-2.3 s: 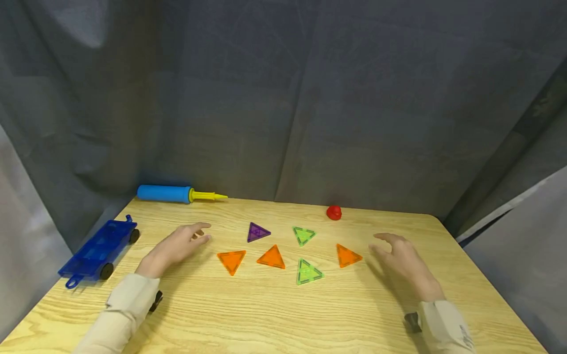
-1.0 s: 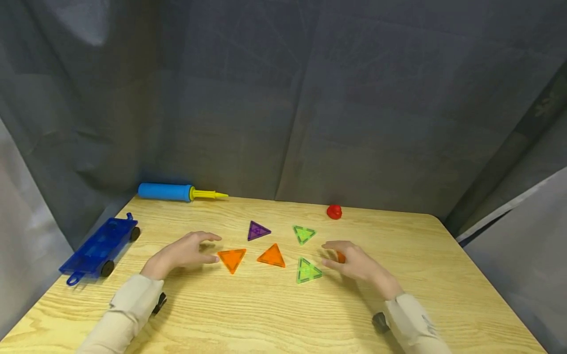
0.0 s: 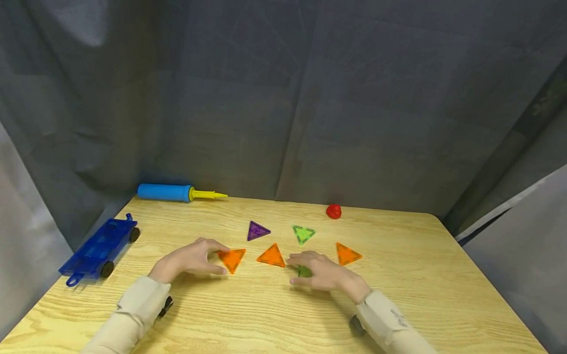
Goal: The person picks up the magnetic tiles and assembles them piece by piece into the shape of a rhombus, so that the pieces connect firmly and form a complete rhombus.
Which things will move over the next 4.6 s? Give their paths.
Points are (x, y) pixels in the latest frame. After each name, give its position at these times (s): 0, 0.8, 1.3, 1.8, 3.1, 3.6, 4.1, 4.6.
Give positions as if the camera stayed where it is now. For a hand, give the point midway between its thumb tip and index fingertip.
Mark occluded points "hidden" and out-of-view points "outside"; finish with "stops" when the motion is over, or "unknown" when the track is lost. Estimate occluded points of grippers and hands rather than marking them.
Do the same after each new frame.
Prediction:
orange triangular magnetic tile: (232, 259) (232, 259) (232, 262) (233, 266) (238, 272) stops
orange triangular magnetic tile: (272, 257) (271, 256) (270, 260) (269, 269) (269, 278) stops
left hand: (238, 259) (238, 263) (238, 266) (238, 270) (243, 269) (249, 267) stops
right hand: (296, 268) (289, 272) (289, 275) (291, 284) (289, 284) (280, 271) stops

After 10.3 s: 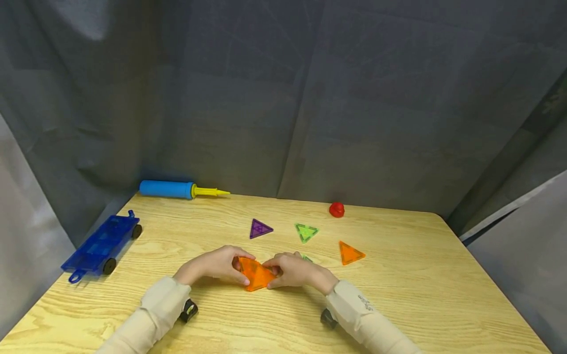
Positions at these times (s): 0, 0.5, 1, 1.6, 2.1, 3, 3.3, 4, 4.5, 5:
purple triangular magnetic tile: (260, 229) (260, 229) (260, 229) (259, 229) (259, 230) (268, 240) (268, 240) (272, 248) stops
right hand: (274, 274) (275, 259) (274, 243) (270, 238) (271, 239) (283, 246) (284, 247) (283, 245) stops

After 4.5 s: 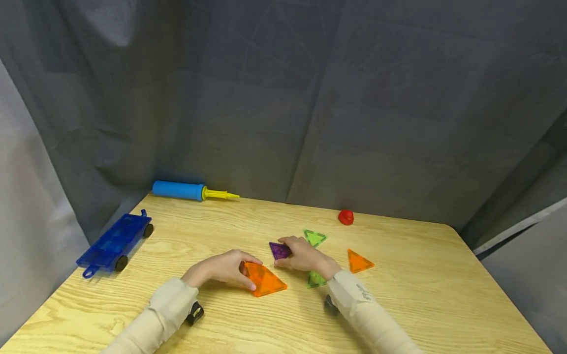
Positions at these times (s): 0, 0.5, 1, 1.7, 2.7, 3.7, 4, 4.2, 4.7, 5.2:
purple triangular magnetic tile: (280, 252) (280, 253) (286, 255) (283, 257) (285, 268) (282, 272) stops
right hand: (285, 249) (286, 251) (291, 254) (294, 253) (296, 255) (290, 259) (290, 259) (289, 258) (287, 262) (284, 264)

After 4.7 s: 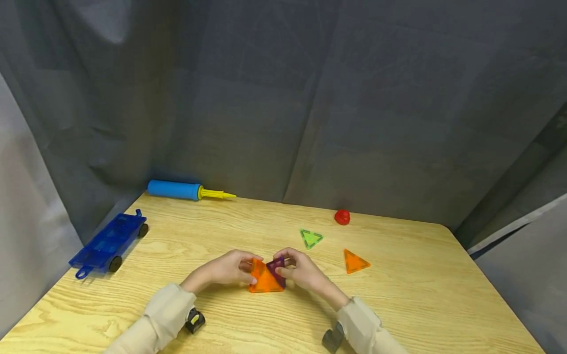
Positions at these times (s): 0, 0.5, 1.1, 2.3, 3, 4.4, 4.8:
purple triangular magnetic tile: (278, 269) (276, 269) (272, 270) (272, 268) (273, 268) (271, 266) (266, 260)

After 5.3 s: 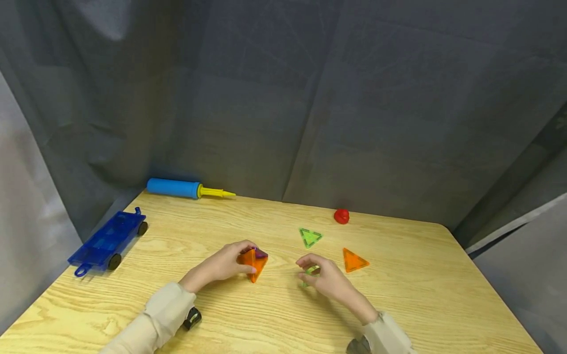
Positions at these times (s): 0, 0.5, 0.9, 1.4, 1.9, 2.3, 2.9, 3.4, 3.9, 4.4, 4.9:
green triangular magnetic tile: (312, 274) (312, 274) (312, 274) (311, 276) (303, 281) (294, 285) stops
left hand: (267, 258) (266, 257) (265, 254) (265, 254) (265, 254) (265, 254) (265, 254) (268, 248) (283, 253) (298, 281) (296, 289)
right hand: (305, 267) (318, 272) (321, 278) (320, 283) (312, 289) (303, 293) unknown

